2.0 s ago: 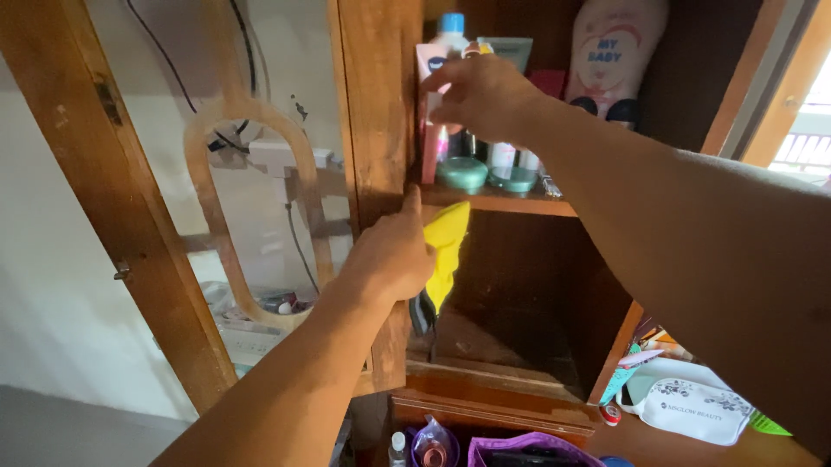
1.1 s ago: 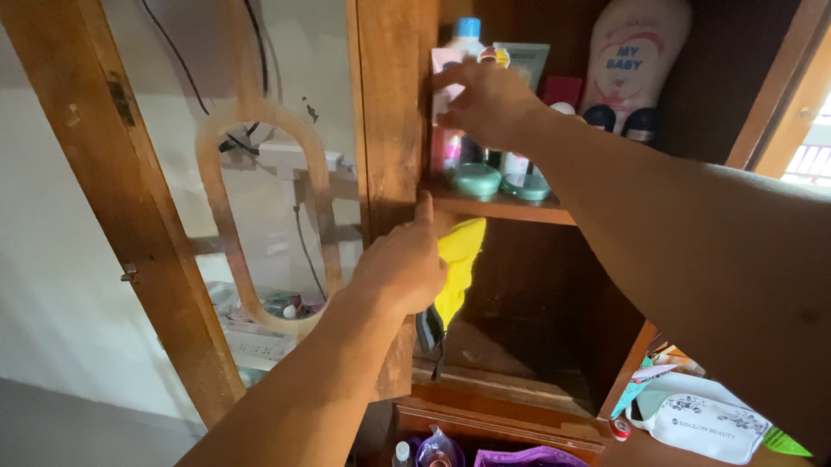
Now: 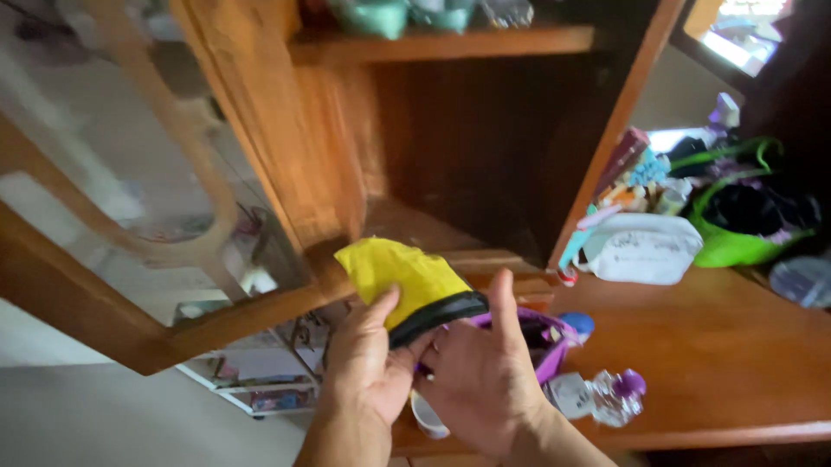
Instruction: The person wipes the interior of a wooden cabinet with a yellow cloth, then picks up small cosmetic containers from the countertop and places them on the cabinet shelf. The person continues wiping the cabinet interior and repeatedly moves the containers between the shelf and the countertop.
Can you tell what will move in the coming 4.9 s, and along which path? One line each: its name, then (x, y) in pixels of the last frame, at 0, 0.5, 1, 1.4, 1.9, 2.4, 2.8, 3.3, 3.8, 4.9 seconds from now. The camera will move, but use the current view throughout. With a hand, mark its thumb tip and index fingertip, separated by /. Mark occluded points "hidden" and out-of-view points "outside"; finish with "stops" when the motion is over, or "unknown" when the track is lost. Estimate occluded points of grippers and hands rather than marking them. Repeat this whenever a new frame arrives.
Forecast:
yellow cloth with dark edge: (409, 288) (599, 290) (576, 340) (567, 341) (526, 220) (444, 256) (470, 233) (481, 211) (472, 201) (405, 216)
purple quilted makeup bag: (535, 342) (535, 342) (510, 340) (499, 340) (486, 338) stops
left hand: (389, 282)/(395, 273) (464, 337)/(448, 330) (458, 352)/(447, 323) (467, 368)/(453, 335) (435, 309)/(423, 292) (406, 291)/(396, 247) (430, 308)/(401, 243) (437, 313)/(402, 238) (441, 301)/(402, 241) (440, 303)/(411, 249)
right hand: (507, 274)/(400, 290) (620, 279)/(608, 270) (554, 311)/(560, 307) (546, 328)/(557, 304) (515, 235)/(532, 207) (434, 295)/(428, 240) (432, 241)/(458, 216) (438, 221)/(468, 251) (423, 258)/(415, 237) (383, 231)/(393, 206)

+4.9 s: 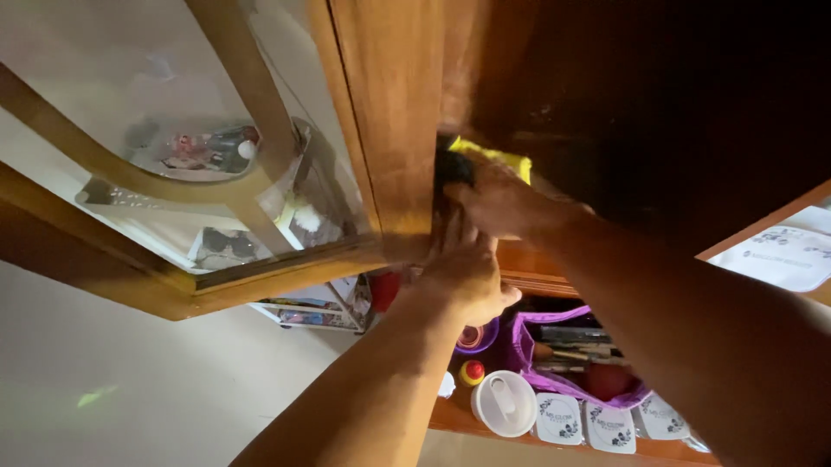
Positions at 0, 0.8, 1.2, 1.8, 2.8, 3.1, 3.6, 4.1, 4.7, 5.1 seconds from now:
yellow cloth with dark edge: (480, 166) (588, 205) (517, 230) (539, 228) (542, 187) (602, 171) (599, 173) (550, 162) (524, 157) (503, 197)
left hand: (515, 294)/(485, 215) (513, 220)/(467, 189) (503, 181)/(469, 171) (501, 206)/(469, 188) (508, 246)/(470, 193) (510, 244)/(471, 191) (512, 247)/(472, 195) (516, 245)/(476, 194) (522, 256)/(486, 190) (496, 264)/(466, 212)
right hand: (450, 183)/(464, 148) (528, 218)/(548, 193) (470, 295)/(468, 244) (500, 266)/(511, 210) (498, 207)/(519, 170) (564, 208)/(555, 173) (562, 210)/(558, 174) (517, 185)/(530, 173) (494, 194)/(484, 164) (507, 228)/(484, 202)

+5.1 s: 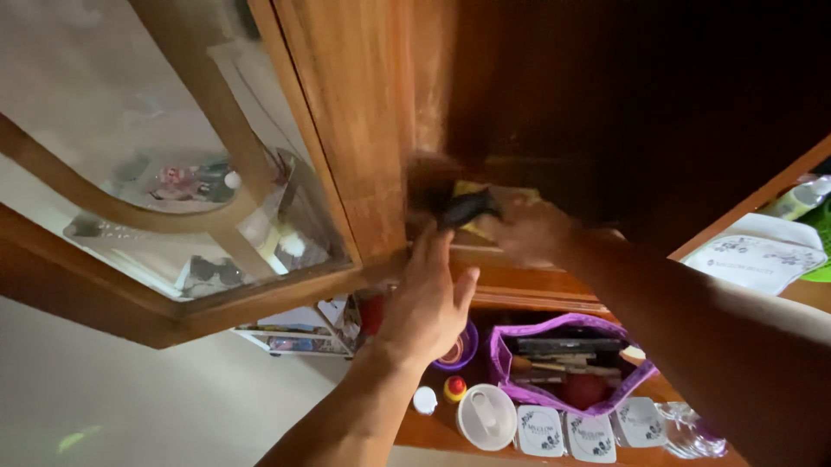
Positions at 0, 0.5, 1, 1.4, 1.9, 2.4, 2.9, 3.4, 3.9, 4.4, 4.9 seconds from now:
yellow cloth with dark edge: (487, 208) (484, 214) (499, 232) (563, 263) (572, 267) (499, 252) (552, 237) (575, 218) (570, 211) (567, 190) (560, 195)
left hand: (477, 272)/(447, 223) (480, 249)/(432, 211) (484, 210)/(445, 183) (482, 203)/(454, 185) (477, 208)/(455, 188) (484, 219)/(456, 199) (493, 222)/(455, 199) (491, 226)/(452, 201) (508, 235)/(449, 203) (516, 257)/(452, 205) (514, 253)/(453, 208)
right hand: (493, 238)/(469, 213) (461, 257)/(460, 211) (451, 302)/(441, 235) (518, 299)/(530, 249) (541, 309)/(541, 264) (444, 307)/(436, 257) (482, 256)/(517, 203) (514, 220)/(542, 194) (531, 240)/(541, 229) (519, 212)/(526, 184) (535, 212)/(557, 187)

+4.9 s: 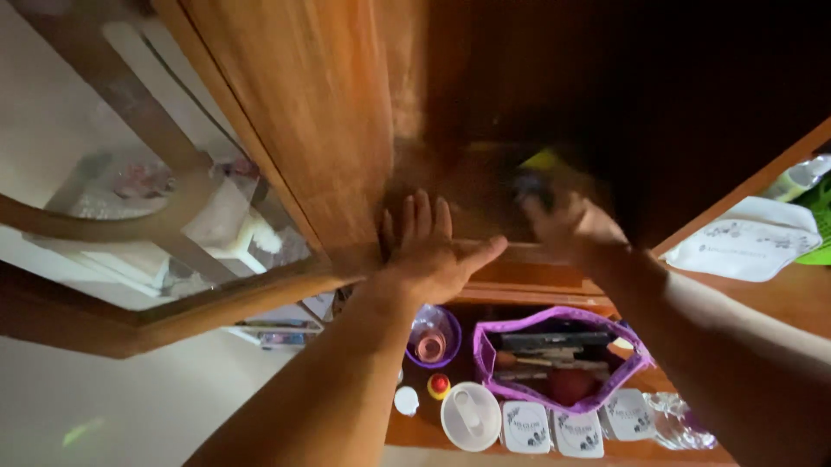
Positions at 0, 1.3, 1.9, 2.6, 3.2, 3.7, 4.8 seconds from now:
yellow cloth with dark edge: (545, 178) (484, 219) (492, 247) (558, 251) (495, 332) (560, 288) (719, 379)
left hand: (497, 244)/(434, 198) (460, 180)/(438, 148) (455, 212)/(455, 202) (493, 234)/(480, 227) (478, 235)/(474, 235) (496, 257)/(486, 252) (485, 387)/(479, 360)
right hand: (520, 198)/(543, 170) (451, 254)/(445, 230) (501, 282)/(500, 246) (584, 283)/(568, 249) (465, 290)/(466, 268) (598, 307)/(562, 286) (630, 368)/(649, 336)

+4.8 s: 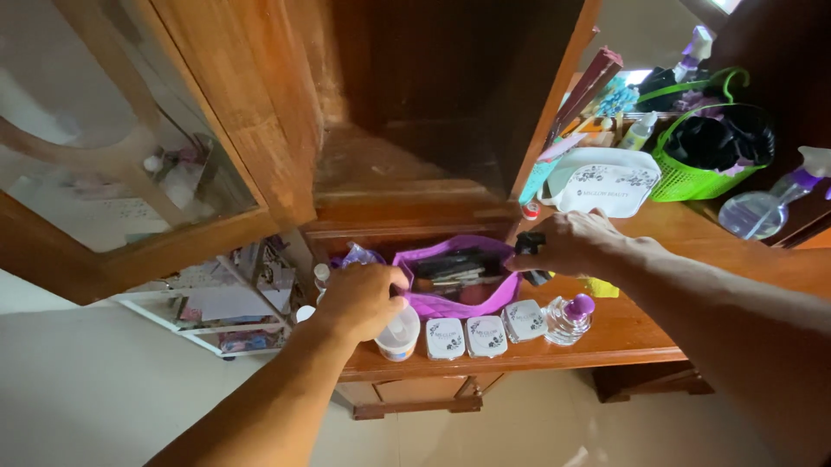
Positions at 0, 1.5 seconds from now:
yellow cloth with dark edge: (571, 270) (590, 215)
purple quilted makeup bag: (456, 276) (450, 208)
left hand: (404, 302)/(401, 286) (373, 200)/(367, 193)
right hand: (509, 270)/(528, 252) (525, 178)/(558, 185)

